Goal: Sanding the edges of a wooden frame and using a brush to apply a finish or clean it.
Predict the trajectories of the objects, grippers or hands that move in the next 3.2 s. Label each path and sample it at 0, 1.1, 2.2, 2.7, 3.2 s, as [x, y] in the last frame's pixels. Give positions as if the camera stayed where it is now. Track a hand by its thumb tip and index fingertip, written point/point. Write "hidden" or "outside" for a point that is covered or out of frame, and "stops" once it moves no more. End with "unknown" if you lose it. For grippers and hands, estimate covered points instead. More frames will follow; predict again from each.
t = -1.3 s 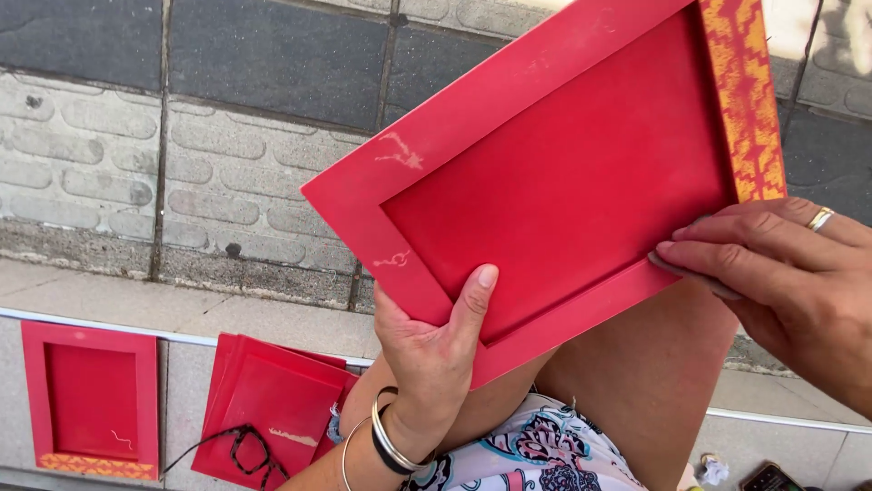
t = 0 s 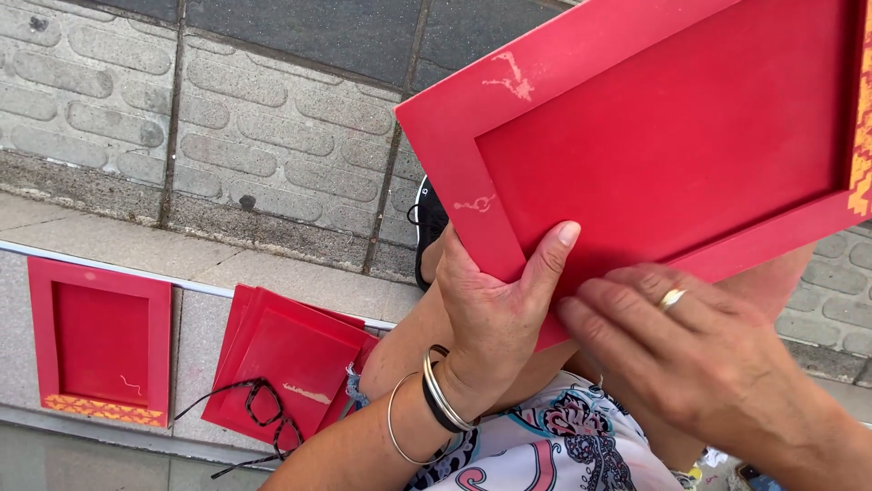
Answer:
red wooden frame with yellow pattern: [668, 136] [620, 136] [599, 154] [567, 174] hidden
small gray sanding pad: hidden [771, 257] [690, 252] [709, 259] [787, 201]
left hand: [569, 233]/[523, 214] [537, 244]/[487, 211] [522, 288]/[522, 323] [506, 301]/[503, 306] unknown
right hand: [615, 343]/[583, 298] [781, 244]/[764, 215] [708, 307]/[693, 267] [730, 304]/[716, 260] [773, 267]/[776, 230]

